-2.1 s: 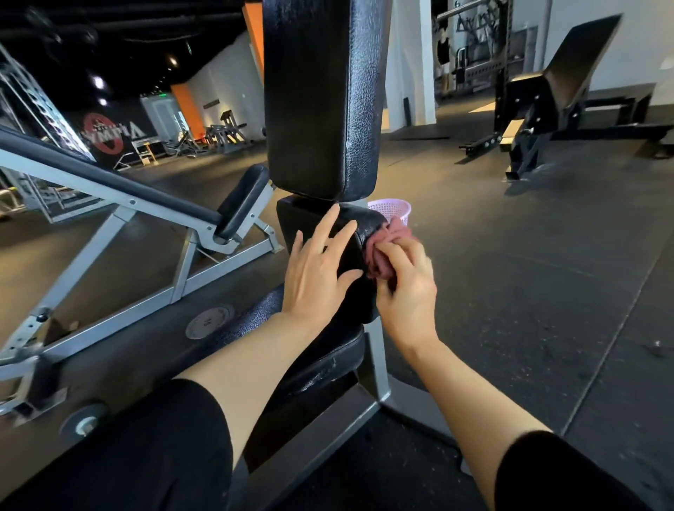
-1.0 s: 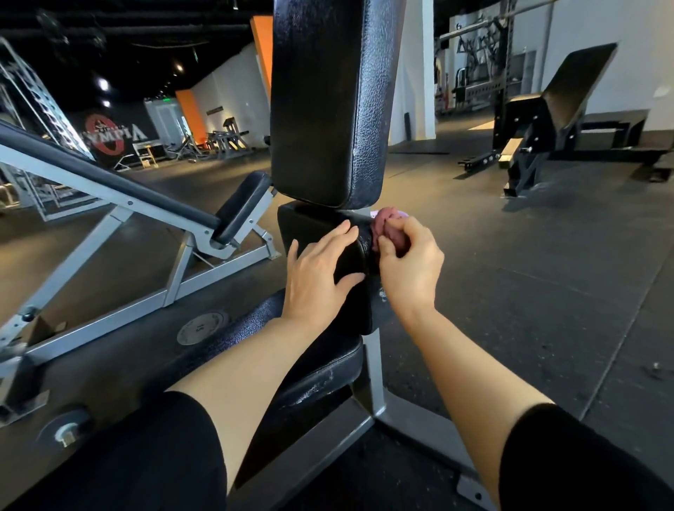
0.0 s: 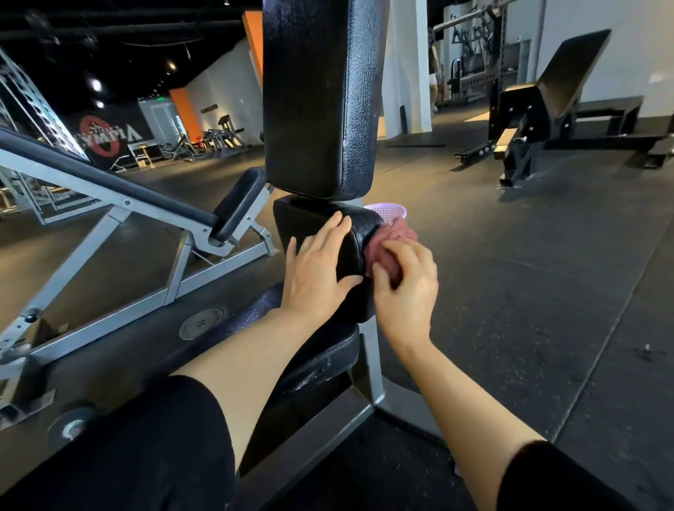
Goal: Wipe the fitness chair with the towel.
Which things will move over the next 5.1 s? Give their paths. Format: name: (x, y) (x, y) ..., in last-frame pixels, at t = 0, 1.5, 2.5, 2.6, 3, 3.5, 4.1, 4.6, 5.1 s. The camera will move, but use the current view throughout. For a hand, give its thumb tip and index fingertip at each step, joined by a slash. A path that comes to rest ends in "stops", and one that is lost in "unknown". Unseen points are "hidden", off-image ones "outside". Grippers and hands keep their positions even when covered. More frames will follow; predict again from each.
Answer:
pink towel: (386, 245) (387, 289) (376, 296) (377, 296) (400, 286) (376, 281) (395, 303) (404, 267) (379, 238)
left hand: (357, 274)/(346, 214) (351, 349)/(350, 282) stops
right hand: (380, 272)/(381, 251) (389, 291)/(390, 282) (363, 302)/(367, 296) (371, 294)/(375, 290) (393, 283)/(411, 269) (367, 307)/(366, 286) (395, 313)/(395, 301) (404, 277)/(407, 249) (368, 271)/(372, 238)

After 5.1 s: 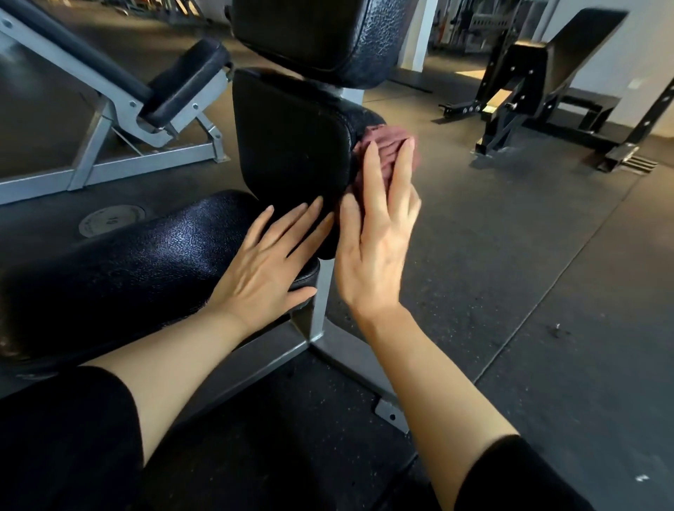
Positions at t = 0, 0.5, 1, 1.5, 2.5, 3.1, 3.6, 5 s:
pink towel: (384, 154) (381, 171) (407, 191) (374, 220) (343, 246) (312, 195) (312, 196) (356, 255)
left hand: (310, 291)/(324, 211) (311, 290)/(325, 210) (310, 290)/(324, 211) (310, 293)/(320, 211) (310, 287)/(318, 213) (295, 278)/(271, 206) (294, 280)/(272, 204) (297, 282)/(321, 242)
right hand: (358, 197)/(373, 152) (386, 175)/(389, 137) (415, 187)/(429, 163) (388, 239)/(380, 192) (356, 273)/(343, 233) (315, 241)/(303, 216) (325, 241)/(318, 224) (360, 261)/(361, 235)

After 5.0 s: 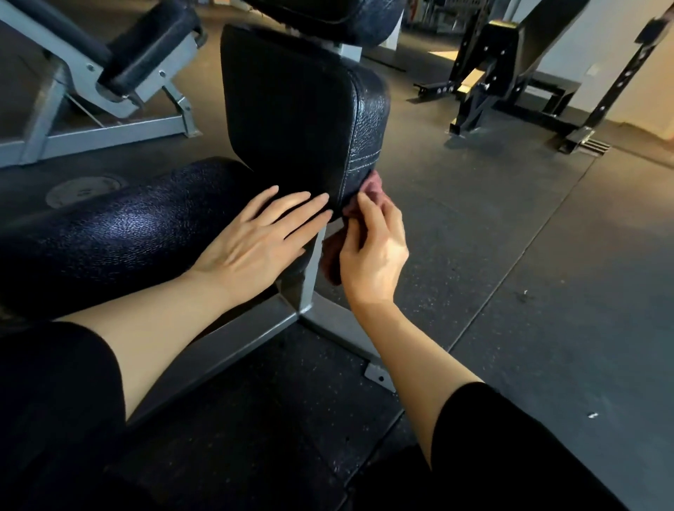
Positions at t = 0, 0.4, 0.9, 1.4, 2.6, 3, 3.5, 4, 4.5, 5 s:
pink towel: (356, 216) (355, 223) (372, 214) (355, 211) (397, 111) (354, 220) (326, 274) (365, 178) (383, 177) (312, 261)
left hand: (297, 244)/(322, 203) (298, 243)/(319, 199) (297, 242)/(318, 200) (297, 242)/(315, 198) (296, 243)/(318, 196) (296, 243)/(314, 202) (211, 325)/(221, 277) (308, 243)/(332, 183) (303, 247)/(337, 185) (227, 333)/(227, 269)
right hand: (359, 221)/(360, 197) (369, 221)/(376, 191) (383, 220)/(402, 185) (368, 216)/(368, 192) (384, 140)/(385, 91) (367, 229)/(368, 199) (334, 289)/(335, 254) (370, 192)/(370, 160) (394, 191)/(389, 164) (321, 275)/(329, 236)

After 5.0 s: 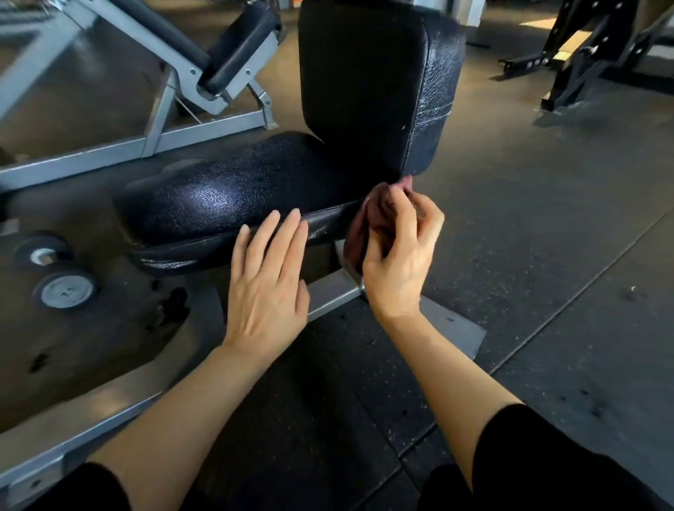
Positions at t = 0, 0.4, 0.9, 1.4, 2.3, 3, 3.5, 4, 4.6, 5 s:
pink towel: (374, 218) (336, 228) (318, 262) (324, 244) (322, 242) (295, 277) (322, 240) (308, 243) (297, 247) (308, 248)
left hand: (294, 281)/(296, 220) (242, 316)/(242, 255) (245, 319)/(234, 253) (267, 315)/(239, 251) (263, 311)/(260, 247) (265, 312)/(259, 249) (267, 311)/(262, 247) (274, 303)/(261, 247) (249, 277)/(254, 230) (250, 268)/(258, 234)
right hand: (382, 232)/(392, 193) (343, 250)/(351, 212) (328, 280)/(321, 250) (334, 263)/(323, 230) (334, 264)/(332, 234) (303, 295)/(293, 267) (339, 246)/(332, 211) (292, 256)/(288, 236) (273, 259)/(270, 241) (301, 257)/(300, 227)

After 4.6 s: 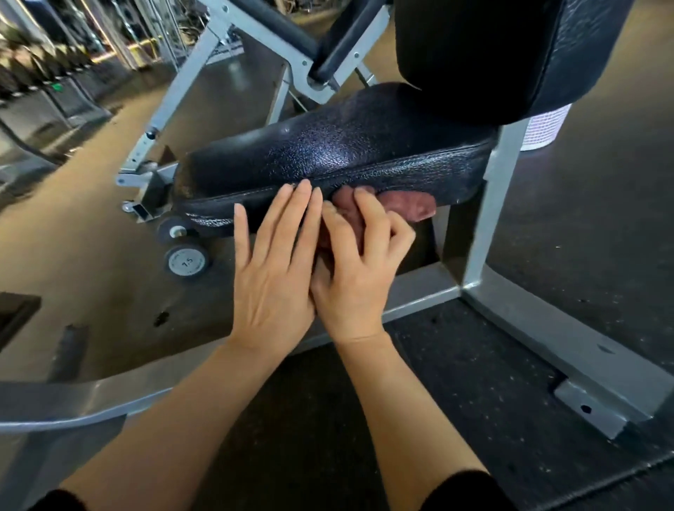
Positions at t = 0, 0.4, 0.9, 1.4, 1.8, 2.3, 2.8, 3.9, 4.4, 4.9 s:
pink towel: (366, 214) (378, 213) (405, 210) (429, 203) (437, 201) (495, 155) (425, 197) (341, 197) (333, 203) (267, 203)
left hand: (305, 248)/(309, 187) (306, 237)/(314, 192) (324, 252)/(333, 192) (358, 238)/(375, 189) (353, 253)/(371, 201) (354, 261)/(374, 207) (313, 272)/(328, 215) (268, 275)/(273, 214) (244, 277)/(248, 219) (227, 264)/(213, 202)
right hand: (335, 228)/(332, 205) (368, 225)/(369, 184) (414, 217)/(424, 184) (425, 210)/(430, 175) (426, 216)/(435, 178) (487, 179)/(502, 127) (410, 231)/(420, 185) (346, 221)/(351, 184) (321, 224)/(332, 191) (259, 234)/(235, 189)

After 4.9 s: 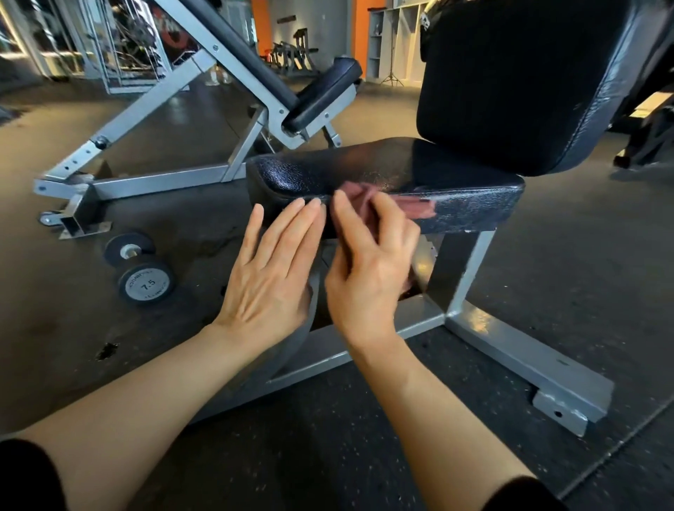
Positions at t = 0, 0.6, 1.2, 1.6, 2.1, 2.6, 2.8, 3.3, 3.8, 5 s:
pink towel: (371, 209) (419, 228) (389, 213) (389, 227) (395, 236) (397, 232) (436, 247) (468, 249) (485, 229) (295, 227)
left hand: (294, 268)/(312, 203) (298, 268)/(315, 204) (309, 264)/(322, 202) (322, 265)/(334, 206) (318, 270)/(335, 209) (320, 281)/(340, 220) (349, 281)/(370, 224) (359, 287)/(380, 230) (364, 278)/(379, 223) (261, 271)/(248, 222)
right hand: (351, 237)/(343, 192) (430, 234)/(428, 186) (354, 233)/(364, 199) (369, 233)/(374, 210) (404, 222)/(412, 209) (385, 237)/(400, 215) (459, 237)/(471, 213) (476, 249)/(492, 235) (469, 238)/(492, 221) (273, 257)/(273, 219)

